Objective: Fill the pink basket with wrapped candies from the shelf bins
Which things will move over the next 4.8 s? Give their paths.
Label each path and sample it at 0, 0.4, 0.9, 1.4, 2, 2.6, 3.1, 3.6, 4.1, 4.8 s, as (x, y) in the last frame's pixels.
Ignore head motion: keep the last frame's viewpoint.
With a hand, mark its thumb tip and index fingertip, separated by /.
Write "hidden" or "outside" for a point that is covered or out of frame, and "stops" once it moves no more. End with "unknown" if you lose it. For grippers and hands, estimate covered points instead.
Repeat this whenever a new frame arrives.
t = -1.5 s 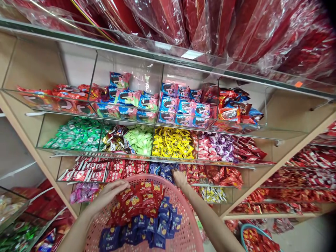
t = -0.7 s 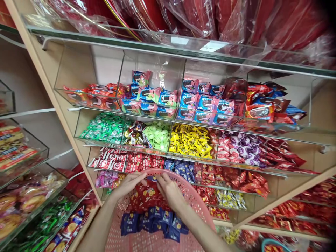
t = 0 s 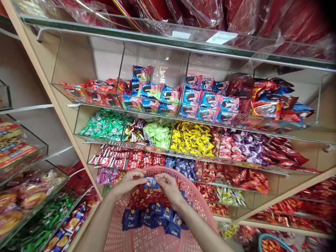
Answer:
pink perforated plastic basket: (159, 223) (159, 230) (159, 239) (158, 241) (159, 239) (159, 242) (160, 244) (159, 244) (157, 237) (159, 224)
small blue wrapped candy: (151, 183) (152, 181) (155, 175) (146, 187) (145, 188) (145, 185) (146, 186) (127, 217) (127, 213) hidden
left hand: (147, 179)/(145, 183) (147, 178)/(143, 182) (148, 178)/(148, 180) (147, 179)/(146, 181) (146, 178)/(146, 180) (146, 176)/(144, 180) (143, 168)/(147, 169) (143, 166)/(146, 166) stops
right hand: (156, 177)/(156, 178) (159, 175)/(159, 178) (154, 177)/(155, 177) (144, 194)/(145, 192) (149, 193)/(148, 202) (150, 185)/(150, 184) (146, 194)/(145, 180) (130, 220)/(129, 217) (127, 218)/(130, 214) (177, 162)/(178, 162)

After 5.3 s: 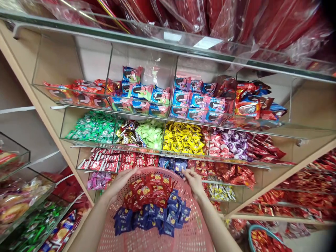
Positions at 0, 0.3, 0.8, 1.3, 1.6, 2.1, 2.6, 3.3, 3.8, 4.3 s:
pink perforated plastic basket: (154, 224) (151, 226) (152, 230) (152, 233) (152, 234) (152, 232) (152, 232) (152, 241) stops
small blue wrapped candy: (180, 169) (152, 174) (144, 179) (144, 180) (145, 179) (144, 178) (145, 174) (144, 181) (145, 205) hidden
left hand: (137, 168)/(141, 172) (141, 177)/(142, 179) (140, 180)/(137, 185) (139, 180)/(136, 185) (140, 180)/(138, 184) (139, 180)/(136, 185) (139, 177)/(140, 181) (140, 183)/(136, 186) (139, 175)/(142, 180) (139, 177)/(142, 179)
right hand: (182, 169)/(182, 173) (156, 178)/(156, 180) (150, 180)/(148, 182) (150, 181)/(150, 183) (150, 182)/(149, 185) (150, 182)/(149, 185) (143, 177)/(143, 175) (143, 186)/(146, 177) (146, 211)/(144, 199) (140, 224)/(141, 217)

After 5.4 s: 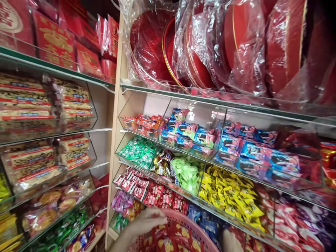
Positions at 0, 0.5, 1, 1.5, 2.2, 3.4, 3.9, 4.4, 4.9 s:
pink perforated plastic basket: (171, 241) outside outside outside outside outside outside outside outside
small blue wrapped candy: hidden (206, 242) (174, 238) (170, 241) (175, 239) outside outside outside hidden
left hand: (166, 219)/(166, 223) (169, 220)/(168, 226) (171, 229)/(168, 231) (170, 227)/(167, 228) (171, 227)/(169, 228) (175, 227)/(174, 226) (174, 225)/(174, 225) (173, 223)/(174, 224) (174, 223)/(174, 224)
right hand: (226, 235)/(220, 237) (208, 245)/outside (178, 241)/(172, 243) (179, 237)/(177, 243) (182, 243)/(181, 244) outside outside outside outside

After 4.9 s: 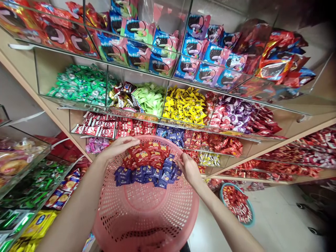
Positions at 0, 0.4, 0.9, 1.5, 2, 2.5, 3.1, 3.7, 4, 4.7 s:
right hand: (177, 161)/(179, 161) (180, 174)/(177, 166) (180, 169)/(177, 161) (179, 173)/(174, 163) (175, 170)/(173, 163) (172, 169)/(175, 166) (174, 165)/(175, 162) (167, 179)/(162, 175) (166, 179)/(163, 176) (180, 151)/(180, 149)

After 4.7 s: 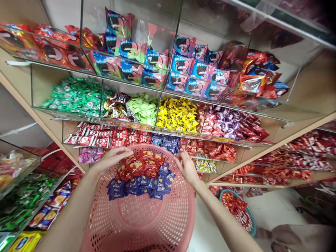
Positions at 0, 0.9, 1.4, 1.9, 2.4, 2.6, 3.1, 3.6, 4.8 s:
small blue wrapped candy: hidden hidden (139, 155) (136, 155) (139, 159) (137, 162) (137, 164) (138, 160) (153, 181)
left hand: (133, 153)/(135, 153) (132, 153)/(134, 155) (133, 158)/(133, 161) (133, 160)/(128, 163) (134, 161)/(134, 159) (133, 161)/(132, 162) (134, 163)/(131, 164) (133, 159)/(132, 160) (134, 155)/(136, 157)
right hand: (175, 159)/(175, 157) (172, 146)/(172, 145) (144, 153)/(143, 153) (143, 154)/(141, 157) (145, 156)/(145, 161) (144, 159)/(143, 164) (143, 157)/(142, 161) (143, 158)/(141, 156) (152, 181)/(152, 179)

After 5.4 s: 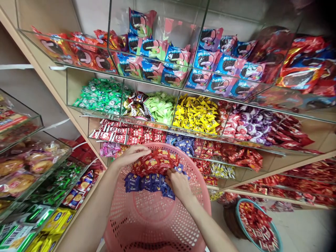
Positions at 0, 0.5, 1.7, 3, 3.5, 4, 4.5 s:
small blue wrapped candy: hidden hidden hidden (161, 159) (147, 163) (148, 160) (139, 177)
left hand: (149, 152)/(152, 153) (150, 153)/(152, 153) (149, 152)/(151, 154) (149, 151)/(152, 151) (148, 154)/(147, 157) (148, 151)/(146, 155) (146, 143)/(148, 142)
right hand: (167, 178)/(168, 176) (167, 182)/(165, 176) (178, 150)/(177, 153) (164, 155)/(158, 161) (151, 161)/(150, 168) (152, 160)/(150, 170) (138, 173)/(144, 182)

